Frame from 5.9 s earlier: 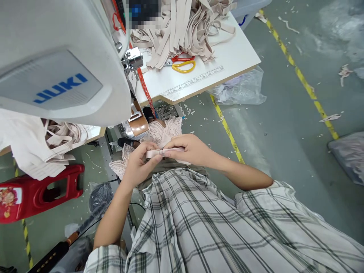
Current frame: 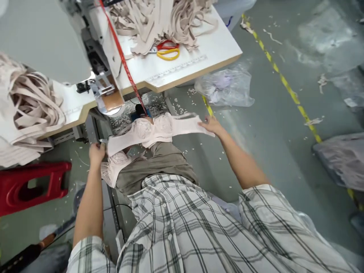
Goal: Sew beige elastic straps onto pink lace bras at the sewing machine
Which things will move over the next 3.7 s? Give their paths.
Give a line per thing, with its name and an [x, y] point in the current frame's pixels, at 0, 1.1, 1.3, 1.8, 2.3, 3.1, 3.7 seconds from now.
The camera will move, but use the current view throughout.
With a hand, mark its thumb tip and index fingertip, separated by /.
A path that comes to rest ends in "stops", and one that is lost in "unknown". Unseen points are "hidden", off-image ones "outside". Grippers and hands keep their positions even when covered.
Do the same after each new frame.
pink lace bra: [152, 131] [159, 135] [162, 127] [143, 127] [136, 130] [143, 130] [141, 127]
left hand: [102, 142]/[101, 144] [132, 114]/[139, 121] [140, 115]/[138, 126] [137, 123]/[139, 118] [130, 126]/[133, 117] [136, 125]/[140, 120] [125, 106]/[138, 111]
right hand: [200, 118]/[203, 118] [147, 114]/[155, 118] [148, 45]/[153, 50] [145, 32]/[152, 27] [147, 23]/[154, 28] [149, 13]/[159, 10] [129, 48]/[139, 62]

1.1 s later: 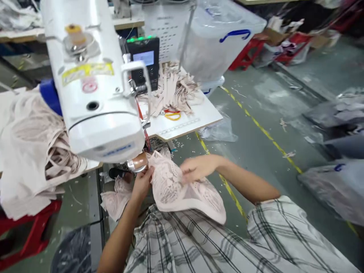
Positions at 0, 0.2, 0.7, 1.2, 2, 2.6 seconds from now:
pink lace bra: [182, 190] [181, 180] [166, 180] [162, 184] [167, 184] [168, 184]
left hand: [157, 169]/[159, 172] [163, 170]/[160, 177] [162, 178]/[161, 171] [158, 182]/[158, 171] [163, 181]/[163, 173] [158, 169]/[163, 169]
right hand: [175, 176]/[177, 175] [166, 119]/[168, 120] [160, 105]/[164, 102] [162, 102]/[166, 104] [165, 98]/[170, 95] [163, 134]/[164, 136]

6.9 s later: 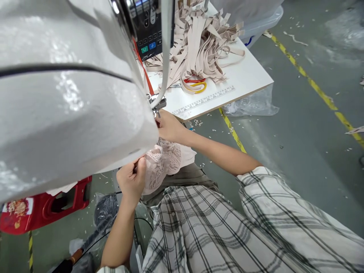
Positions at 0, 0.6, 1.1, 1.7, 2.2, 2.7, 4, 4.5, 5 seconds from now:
pink lace bra: [162, 162] [163, 163] [162, 165] [162, 160] [160, 160] [162, 159] [172, 169] [174, 177] [173, 177]
left hand: [141, 160]/[142, 155] [146, 162]/[148, 153] [143, 158]/[146, 152] [138, 158]/[141, 153] [133, 158]/[135, 158] [135, 156]/[135, 157] [136, 174]/[138, 173] [163, 180]/[165, 172] [165, 179]/[167, 181]

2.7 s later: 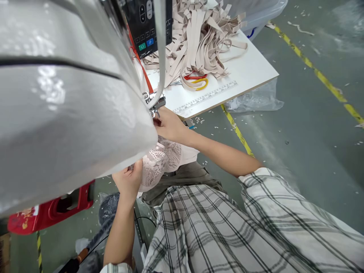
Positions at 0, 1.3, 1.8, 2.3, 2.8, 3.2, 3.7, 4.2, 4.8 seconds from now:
pink lace bra: [163, 159] [174, 168] [176, 178] [175, 178] [178, 169] [178, 166] [175, 168] [176, 177] [173, 177]
beige elastic strap: hidden hidden [174, 170] [172, 172] [166, 178] [164, 176] [165, 179] [167, 168] [165, 169]
left hand: [136, 157]/[136, 158] [138, 175]/[140, 173] [164, 181]/[167, 173] [167, 180]/[169, 182] [163, 184]/[165, 182] [162, 180]/[163, 183] [162, 177]/[165, 177] [163, 177]/[165, 175] [163, 174]/[165, 170]

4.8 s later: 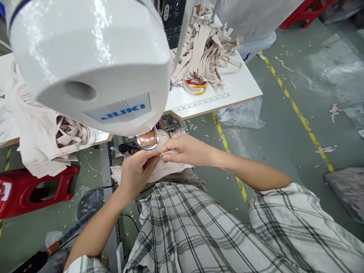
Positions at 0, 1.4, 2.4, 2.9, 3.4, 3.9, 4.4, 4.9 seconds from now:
pink lace bra: [166, 161] [155, 151] [166, 147] [165, 147] [163, 148] [168, 163] [146, 168] [159, 160]
beige elastic strap: [160, 153] hidden hidden hidden hidden [151, 163] [127, 160] [144, 160]
left hand: [157, 157]/[160, 154] [132, 147]/[147, 142] [144, 148]/[147, 139] [143, 148]/[145, 143] [140, 150]/[139, 143] [145, 162]/[149, 164] [119, 166]/[120, 168] [142, 159]/[145, 158]
right hand: [164, 157]/[161, 160] [157, 143]/[151, 136] [155, 128]/[145, 126] [155, 129]/[145, 125] [156, 131]/[149, 122] [157, 174]/[159, 175] [128, 159]/[131, 159] [147, 164]/[146, 166]

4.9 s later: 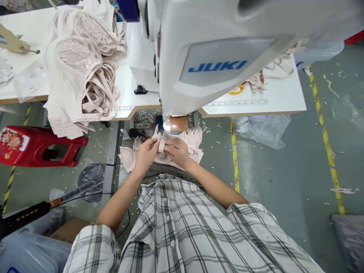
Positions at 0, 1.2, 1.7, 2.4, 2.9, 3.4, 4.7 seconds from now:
pink lace bra: [176, 148] [189, 146] [181, 153] [179, 148] [177, 147] [176, 150] [195, 139]
beige elastic strap: [162, 144] [170, 139] [169, 145] [166, 141] [165, 140] [160, 133] [185, 120]
red and yellow scissors: [236, 89] [230, 83] [212, 155] [194, 160] [182, 157] [199, 160] [243, 77]
left hand: [161, 141]/[163, 142] [170, 142]/[168, 151] [169, 139]/[170, 147] [165, 138]/[164, 148] [164, 140]/[163, 149] [158, 138]/[159, 142] [180, 133]/[179, 129]
right hand: [163, 148]/[161, 151] [236, 84]/[232, 77] [216, 161]/[215, 147] [193, 165]/[191, 153] [181, 162]/[179, 149] [199, 161]/[195, 153] [190, 110]/[193, 112]

